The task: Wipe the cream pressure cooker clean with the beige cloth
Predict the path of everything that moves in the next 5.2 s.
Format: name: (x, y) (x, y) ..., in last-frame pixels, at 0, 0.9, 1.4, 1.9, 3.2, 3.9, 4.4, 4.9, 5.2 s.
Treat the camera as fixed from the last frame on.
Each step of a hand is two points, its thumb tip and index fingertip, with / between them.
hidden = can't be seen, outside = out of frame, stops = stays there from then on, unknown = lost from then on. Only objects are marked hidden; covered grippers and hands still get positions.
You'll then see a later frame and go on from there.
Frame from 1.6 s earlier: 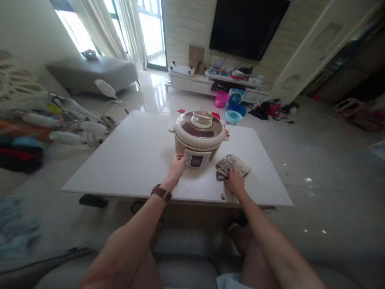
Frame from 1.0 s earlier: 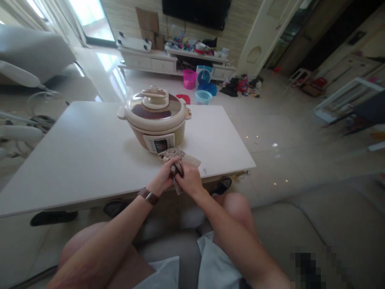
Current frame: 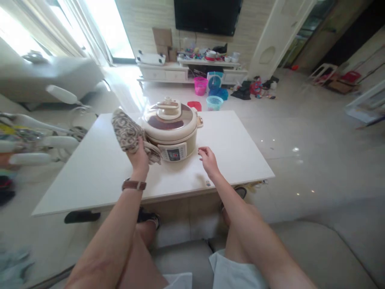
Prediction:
beige patterned cloth: (144, 144) (127, 136) (136, 139) (152, 124) (158, 127) (161, 127) (163, 128) (152, 130) (167, 132)
right hand: (198, 150)/(197, 150) (207, 126)/(203, 125) (217, 135)/(215, 133) (208, 152)/(209, 145) (201, 150)/(206, 139) stops

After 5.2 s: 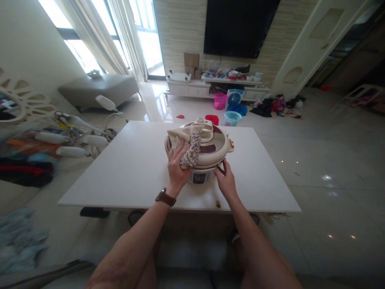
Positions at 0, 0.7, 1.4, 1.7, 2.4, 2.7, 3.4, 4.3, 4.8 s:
beige patterned cloth: (185, 146) (176, 141) (187, 143) (167, 141) (167, 155) (188, 145) (195, 149) (184, 142) (196, 146)
left hand: (190, 161)/(191, 146) (184, 154)/(178, 140) (189, 159)/(190, 145) (173, 148)/(170, 144) (174, 157)/(175, 159) (195, 164)/(195, 150) (203, 170)/(191, 144) (185, 159)/(183, 141) (199, 164)/(202, 149)

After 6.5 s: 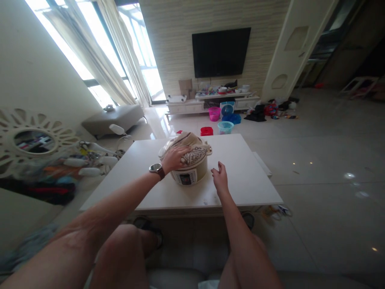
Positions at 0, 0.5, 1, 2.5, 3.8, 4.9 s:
beige patterned cloth: (189, 150) (171, 148) (137, 163) (165, 168) (159, 161) hidden
left hand: (183, 163)/(193, 151) (162, 161)/(165, 156) (136, 162)/(137, 163) (174, 177)/(171, 169) (167, 168)/(166, 164) unknown
right hand: (212, 169)/(217, 162) (211, 168)/(217, 158) (208, 169)/(213, 159) (193, 173)/(201, 160) (197, 178)/(202, 160) (197, 178)/(201, 160)

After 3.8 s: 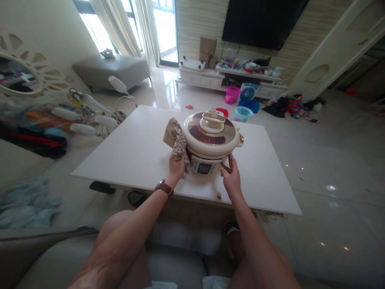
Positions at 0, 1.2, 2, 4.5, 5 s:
beige patterned cloth: (176, 140) hidden (197, 178) hidden (198, 173)
right hand: (221, 172)/(229, 152) (220, 172)/(229, 152) (220, 170)/(229, 151) (211, 164)/(224, 149) (215, 162)/(223, 149)

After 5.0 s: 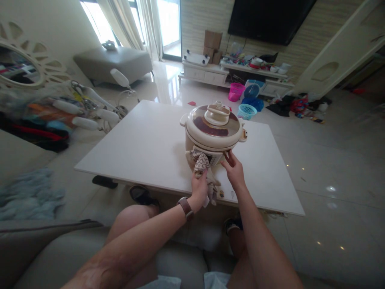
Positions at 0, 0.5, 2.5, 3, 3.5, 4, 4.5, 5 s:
beige patterned cloth: (202, 170) (186, 158) (190, 158) (192, 162) (183, 142) (208, 132) (204, 117) (192, 123)
left hand: (207, 167)/(205, 168) (186, 153)/(187, 152) (202, 170)/(200, 167) (201, 166)/(199, 165) (191, 148)/(189, 144) (206, 152)/(221, 136) (198, 135)/(209, 120) (192, 143)/(196, 132)
right hand: (220, 159)/(228, 147) (217, 160)/(230, 148) (215, 164)/(230, 150) (216, 165)/(229, 149) (216, 164)/(229, 149) (215, 167)/(228, 149) (217, 173)/(225, 150) (217, 172)/(225, 150)

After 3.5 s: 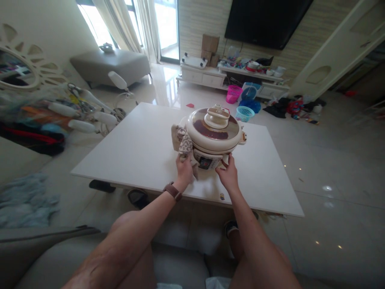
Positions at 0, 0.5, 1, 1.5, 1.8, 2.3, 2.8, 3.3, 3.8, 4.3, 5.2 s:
beige patterned cloth: (183, 145) (208, 135) (204, 120) (192, 126) (181, 142) (184, 150) (195, 163) (185, 153) (181, 143) stops
left hand: (192, 151)/(189, 147) (207, 155)/(222, 139) (198, 138)/(209, 122) (193, 146)/(196, 135) (187, 149)/(186, 147) (192, 157)/(191, 156) (205, 172)/(203, 169) (192, 158)/(191, 154) (187, 149)/(186, 146) (189, 153)/(189, 150) (189, 153)/(189, 150)
right hand: (216, 167)/(229, 151) (216, 170)/(228, 151) (217, 176)/(225, 153) (218, 175)/(225, 152) (217, 175)/(225, 152) (216, 174)/(226, 152) stops

